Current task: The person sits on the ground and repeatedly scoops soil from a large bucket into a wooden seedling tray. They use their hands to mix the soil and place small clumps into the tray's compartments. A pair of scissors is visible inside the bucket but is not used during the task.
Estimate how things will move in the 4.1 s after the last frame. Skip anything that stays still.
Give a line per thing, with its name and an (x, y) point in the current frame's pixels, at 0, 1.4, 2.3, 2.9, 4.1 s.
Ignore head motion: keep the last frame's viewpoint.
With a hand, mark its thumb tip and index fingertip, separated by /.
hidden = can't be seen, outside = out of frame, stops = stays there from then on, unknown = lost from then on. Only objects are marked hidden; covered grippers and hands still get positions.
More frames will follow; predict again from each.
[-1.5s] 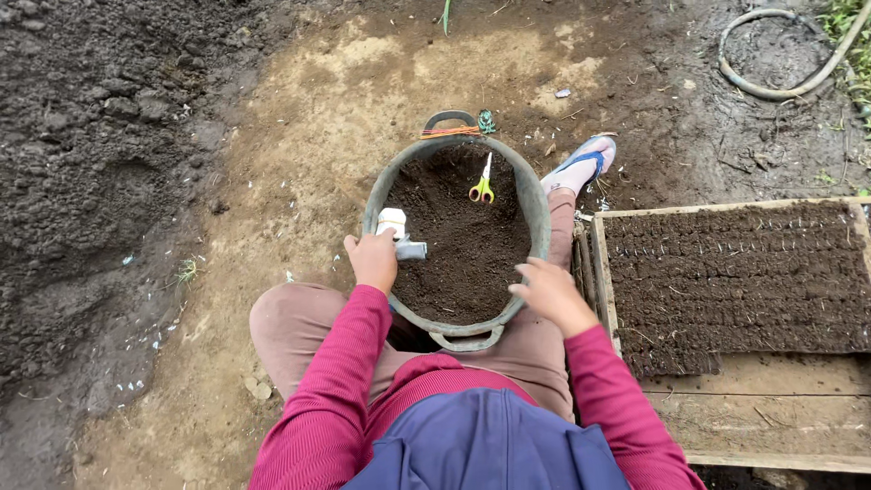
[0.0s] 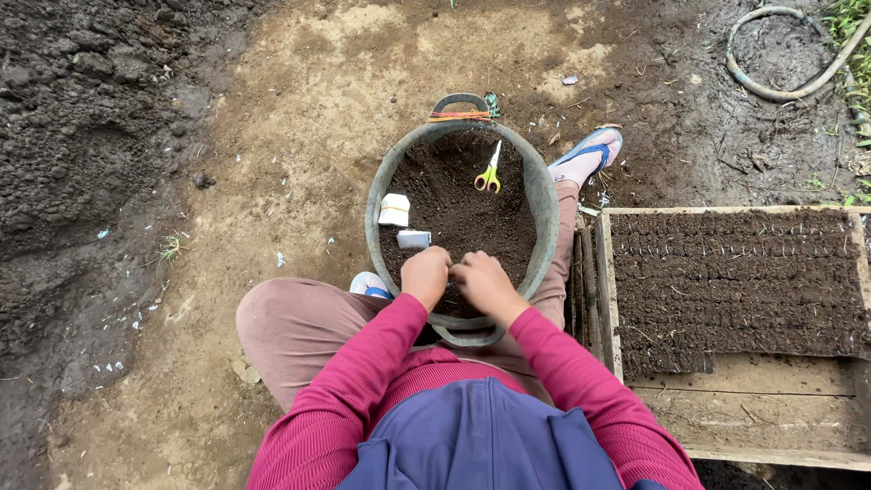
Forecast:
small clear plastic seedling bag: (450, 276) (468, 261) (739, 362) hidden hidden
small clear plastic seedling bag: hidden hidden (479, 277) (479, 277) (453, 289)
left hand: (444, 262)/(450, 265) (468, 273)/(470, 274) (659, 355)/(680, 347) (513, 273)/(522, 272) (457, 279)/(453, 278)
right hand: (460, 281)/(457, 274) (479, 251)/(468, 243) (724, 365)/(731, 354) (725, 355)/(729, 354) (465, 294)/(466, 285)

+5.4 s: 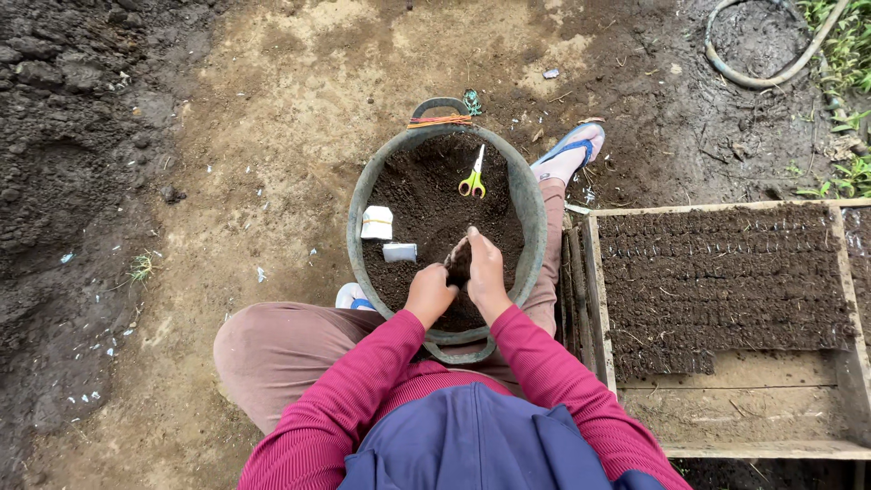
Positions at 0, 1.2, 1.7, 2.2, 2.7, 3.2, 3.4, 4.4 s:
small clear plastic seedling bag: (453, 276) (565, 317) (741, 364) hidden hidden hidden hidden hidden
left hand: (451, 286)/(449, 282) (547, 330)/(553, 310) (616, 372)/(630, 360) (399, 266)/(403, 250) (392, 250)/(389, 258) (441, 282)/(437, 281) (445, 289)/(438, 290) (441, 288)/(446, 284)
right hand: (469, 228)/(459, 245) (561, 325)/(562, 306) (731, 364)/(739, 354) (710, 331)/(728, 324) (509, 275)/(509, 255) (446, 284)/(442, 279) (451, 296)/(448, 291) (456, 272)/(456, 272)

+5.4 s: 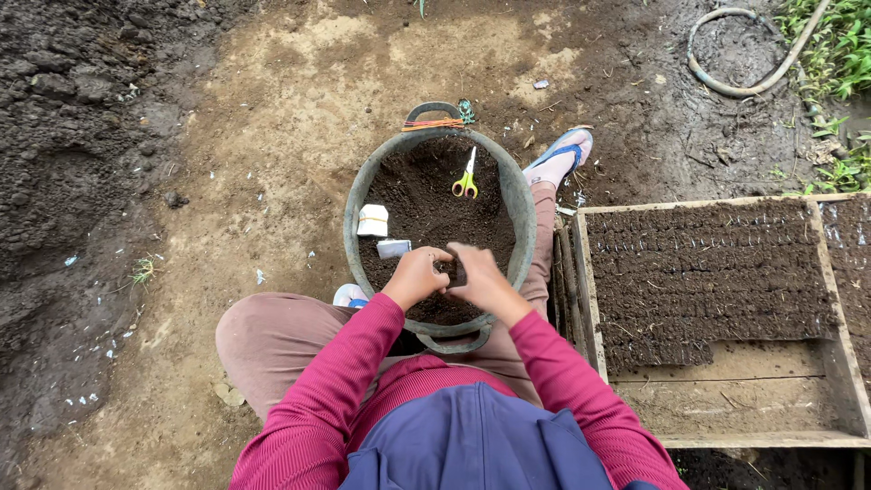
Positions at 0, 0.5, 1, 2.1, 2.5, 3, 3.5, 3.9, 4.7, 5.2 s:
small clear plastic seedling bag: (446, 271) (524, 288) (736, 354) hidden hidden hidden hidden hidden hidden hidden
small clear plastic seedling bag: hidden (459, 268) (459, 268) (456, 261) (450, 277) (444, 297) (424, 276) (437, 276) (441, 272) (435, 279)
left hand: (442, 277)/(448, 262) (502, 298)/(509, 289) (624, 395)/(652, 390) (456, 267)/(447, 253) (444, 268)/(447, 256) (446, 280)/(441, 287) (413, 269)/(417, 275) (427, 272)/(433, 268) (440, 284)/(438, 279) (434, 284)/(443, 269)
right hand: (453, 289)/(449, 249) (522, 296)/(524, 279) (730, 357)/(737, 348) (455, 274)/(460, 261) (449, 267)/(451, 267) (448, 297)/(450, 290) (441, 278)/(427, 267) (443, 295)/(446, 285) (440, 252)/(431, 253) (459, 261)/(457, 262)

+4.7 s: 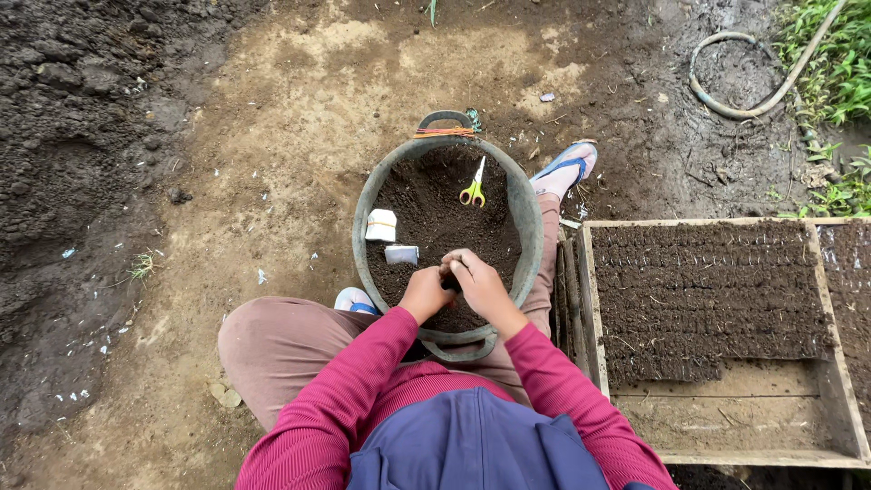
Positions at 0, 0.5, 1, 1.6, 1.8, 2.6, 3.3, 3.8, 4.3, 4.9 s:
small clear plastic seedling bag: (449, 280) (444, 289) (477, 279) (777, 385) (779, 383) hidden hidden hidden hidden hidden
small clear plastic seedling bag: hidden hidden hidden hidden hidden hidden (432, 256) (458, 301) (448, 294) (451, 295)
left hand: (449, 292)/(446, 288) (442, 292)/(451, 278) (453, 286)/(458, 269) (632, 388)/(645, 372) (666, 406)/(683, 390) (385, 261)/(386, 254) (429, 252)/(429, 257) (459, 283)/(452, 281) (457, 274)/(449, 280) (451, 285)/(446, 277)
right hand: (453, 261)/(443, 262) (467, 270)/(465, 271) (463, 292)/(466, 260) (729, 377)/(732, 369) (743, 380)/(751, 373) (654, 306)/(655, 289) (498, 296)/(494, 274) (462, 285)/(462, 281) (454, 289)/(454, 281) (452, 282)/(450, 284)

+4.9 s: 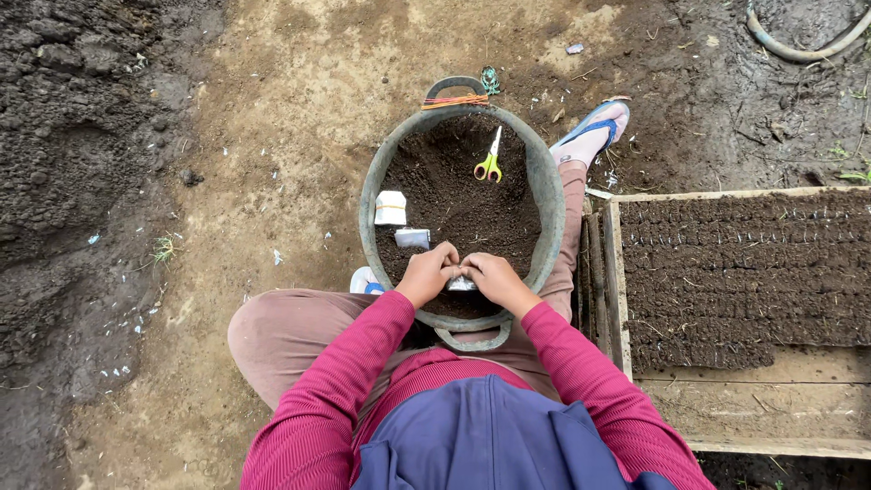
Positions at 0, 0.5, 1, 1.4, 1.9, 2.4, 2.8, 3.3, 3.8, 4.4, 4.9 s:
yellow-handled scissors: (490, 159) (490, 159) (490, 159) (470, 169) (482, 164) (417, 169) stops
small clear plastic seedling bag: (461, 282) (460, 280) (433, 264) (439, 258) (449, 264) (457, 271) (454, 262) (480, 272) (480, 270) (471, 280) (571, 280)
left hand: (461, 271)/(455, 263) (453, 277)/(454, 268) (426, 262)/(434, 260) (434, 272)/(445, 265) (444, 274)/(456, 270) (449, 277)/(460, 274) (449, 263)/(460, 258) (477, 274)/(482, 272) (481, 280)/(480, 277) (463, 285)/(465, 267) (556, 298)/(560, 288)
right hand: (462, 268)/(460, 270) (472, 281)/(470, 273) (472, 208)/(463, 208) (470, 172)/(473, 165) (483, 171)/(477, 169) (450, 165)/(436, 151) (465, 218)/(480, 216) (494, 218)/(489, 228) (493, 223)/(481, 251) (468, 294)/(465, 268) (575, 296)/(580, 280)

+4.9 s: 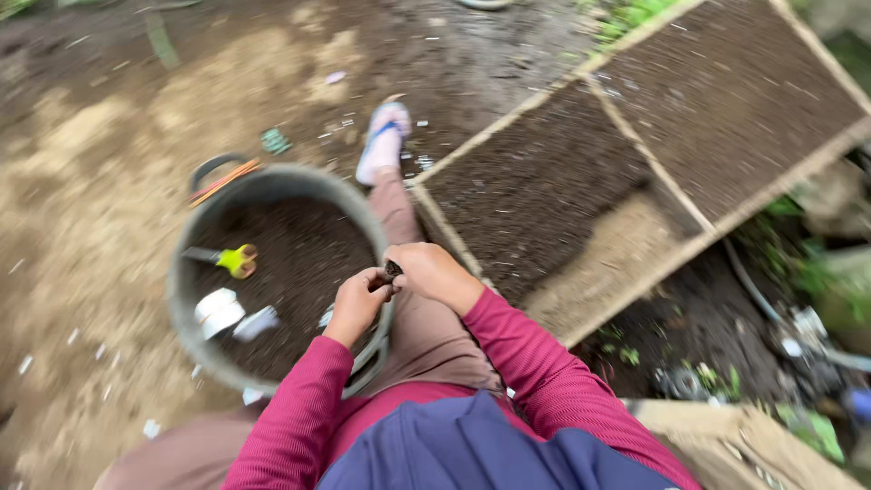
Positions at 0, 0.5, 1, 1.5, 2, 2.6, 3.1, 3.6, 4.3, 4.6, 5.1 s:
small clear plastic seedling bag: (392, 271) (604, 215) hidden hidden hidden hidden hidden hidden hidden hidden hidden
small clear plastic seedling bag: (328, 316) (328, 316) (328, 316) (327, 305) (333, 313) (306, 318) (330, 315) (323, 308) (348, 305) (521, 240) (596, 219)
left hand: (392, 292)/(393, 281) (522, 295)/(535, 280) (309, 301)/(312, 293) (317, 312)/(307, 309) (314, 312)/(305, 313) (279, 329)/(287, 328) (312, 327)/(312, 326) (326, 325)/(324, 326) (341, 321)/(342, 310) (481, 284)/(485, 262) (484, 310)/(495, 293)
right hand: (397, 282)/(393, 267) (598, 226)/(602, 214) (526, 208)/(535, 208) (324, 302)/(323, 297) (313, 313)/(304, 309) (310, 320)/(294, 320) (289, 281)/(291, 284) (272, 292)/(279, 310) (343, 319)/(333, 300) (519, 251)/(520, 231) (596, 215)/(598, 209)

